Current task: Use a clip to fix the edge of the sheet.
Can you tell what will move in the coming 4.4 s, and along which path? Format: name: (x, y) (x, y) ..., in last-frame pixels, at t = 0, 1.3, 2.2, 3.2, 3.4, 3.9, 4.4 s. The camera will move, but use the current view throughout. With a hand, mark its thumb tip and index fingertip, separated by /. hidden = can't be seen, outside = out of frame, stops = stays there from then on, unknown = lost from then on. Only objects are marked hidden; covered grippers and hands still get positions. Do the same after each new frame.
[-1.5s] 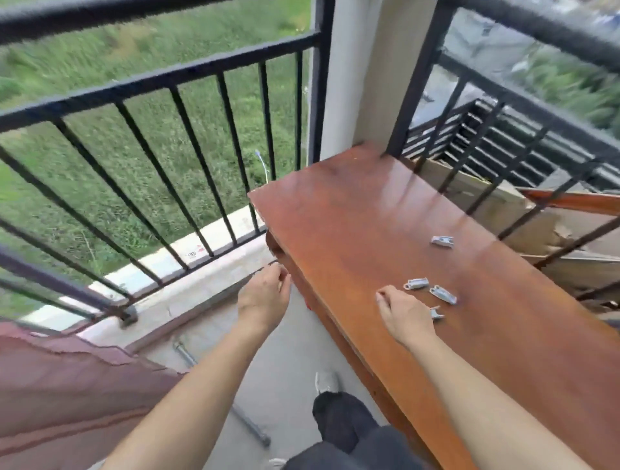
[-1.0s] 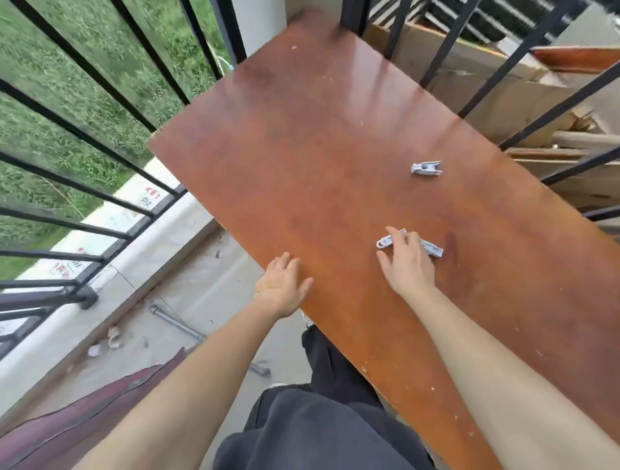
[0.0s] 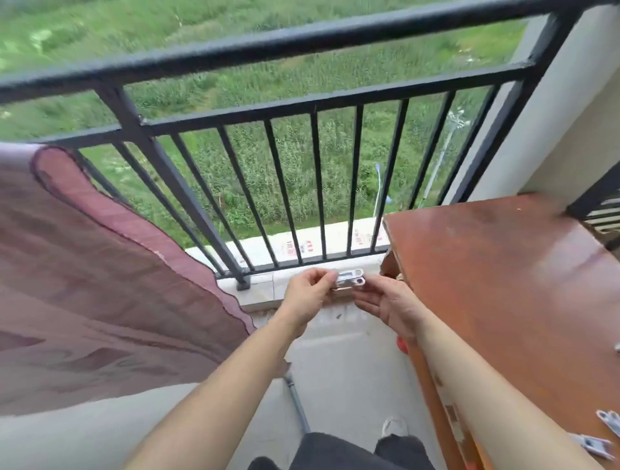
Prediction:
gray plastic clip: (349, 279) (233, 271) (169, 237) (171, 242) stops
gray plastic clip: (591, 446) (591, 446) (591, 446) (591, 446) (591, 446) (591, 446) (526, 380)
left hand: (337, 274)/(338, 280) (139, 250)/(152, 252) (125, 210)/(117, 216) (407, 326)/(401, 303) (478, 372)/(473, 342) (479, 432)/(475, 406) (443, 398)/(434, 376)
right hand: (360, 276)/(353, 279) (243, 281)/(247, 267) (174, 242)/(188, 227) (527, 387)/(531, 376) outside/(603, 459) outside/(603, 430) (525, 389)/(523, 376)

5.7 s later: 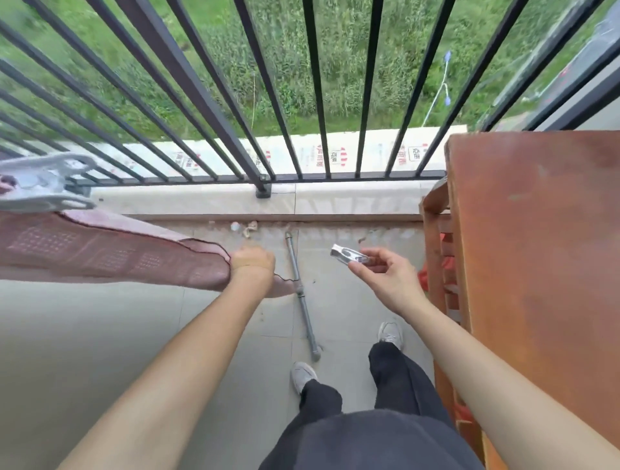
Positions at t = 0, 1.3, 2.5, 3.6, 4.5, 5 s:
gray plastic clip: (349, 255) hidden (327, 303) hidden hidden hidden
left hand: (261, 272)/(261, 261) (276, 257)/(275, 256) (504, 396)/(500, 363) outside outside outside
right hand: (350, 265)/(358, 255) (304, 269)/(312, 241) outside outside outside outside

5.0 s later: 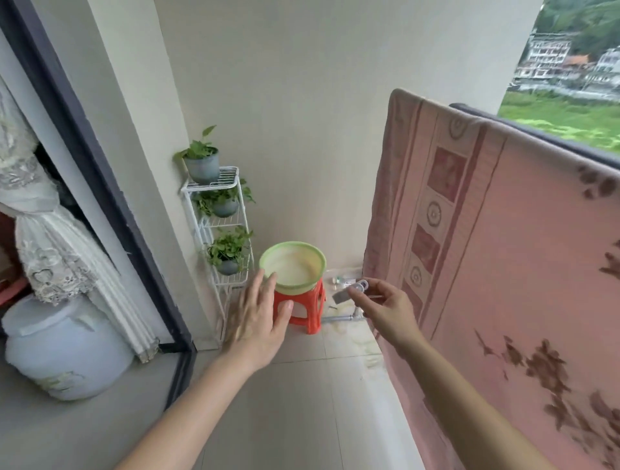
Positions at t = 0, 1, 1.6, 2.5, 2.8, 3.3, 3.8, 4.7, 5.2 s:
gray plastic clip: (350, 292) (364, 180) (377, 188) (379, 159) (376, 137) (375, 115) (381, 139) (379, 137) (383, 143)
left hand: (287, 298)/(273, 270) (339, 169)/(331, 162) (387, 162)/(399, 151) (380, 164)/(387, 164) (381, 164)/(385, 163) (380, 162)/(382, 161) stops
right hand: (351, 288)/(353, 285) (364, 176)/(366, 175) (375, 183)/(378, 185) (373, 156)/(383, 155) (372, 131)/(381, 129) (362, 106)/(371, 102) (371, 134)/(371, 131) (369, 129)/(370, 125) (370, 136)/(374, 134)

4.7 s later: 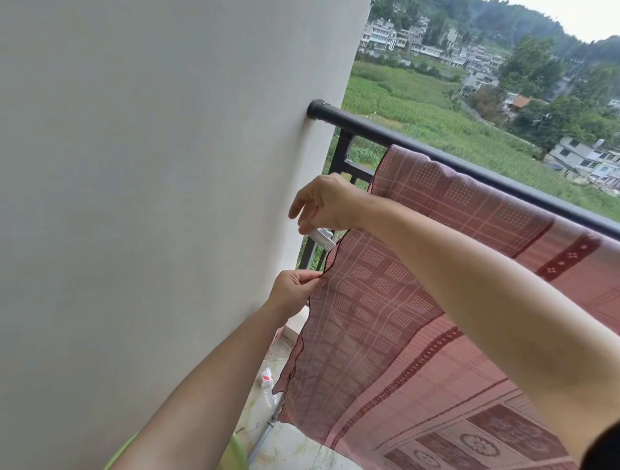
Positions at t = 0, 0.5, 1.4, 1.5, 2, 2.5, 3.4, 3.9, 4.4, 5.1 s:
gray plastic clip: (322, 238) (330, 248) stops
left hand: (325, 280)/(325, 276) (323, 279)/(322, 275) (352, 327)/(349, 294) (407, 342)/(399, 301) outside unknown
right hand: (300, 232)/(291, 218) (305, 247)/(298, 230) (433, 356)/(463, 321) (492, 387)/(538, 355) unknown

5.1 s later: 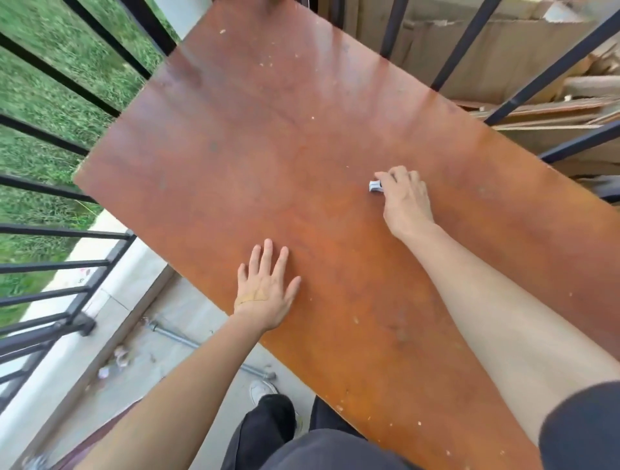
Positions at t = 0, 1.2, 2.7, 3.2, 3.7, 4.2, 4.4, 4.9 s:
gray plastic clip: (379, 186) outside outside outside outside outside outside outside
left hand: (296, 274)/(282, 246) outside unknown
right hand: (398, 198)/(381, 173) outside outside outside outside outside outside outside

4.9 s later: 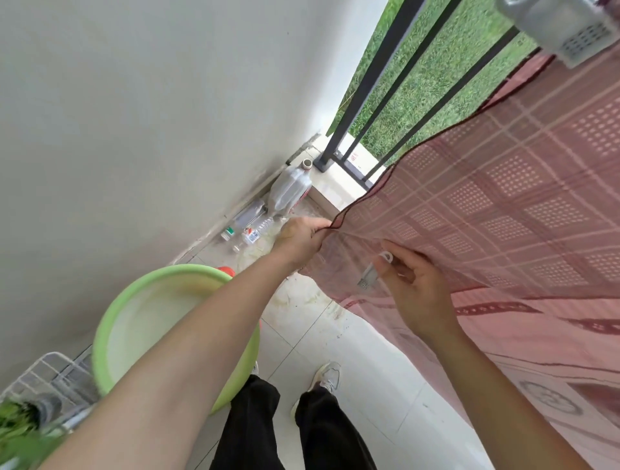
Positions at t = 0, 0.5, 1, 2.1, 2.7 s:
gray plastic clip: (375, 270) (313, 163) (327, 194) (313, 241) (324, 260)
left hand: (330, 227)/(336, 231) (325, 233)/(331, 235) (331, 272)/(314, 235) (307, 251)/(310, 248) (265, 251)/(267, 253)
right hand: (375, 260)/(378, 241) (291, 156)/(294, 126) (309, 186)/(317, 177) (298, 236)/(293, 230) (286, 205)/(288, 186)

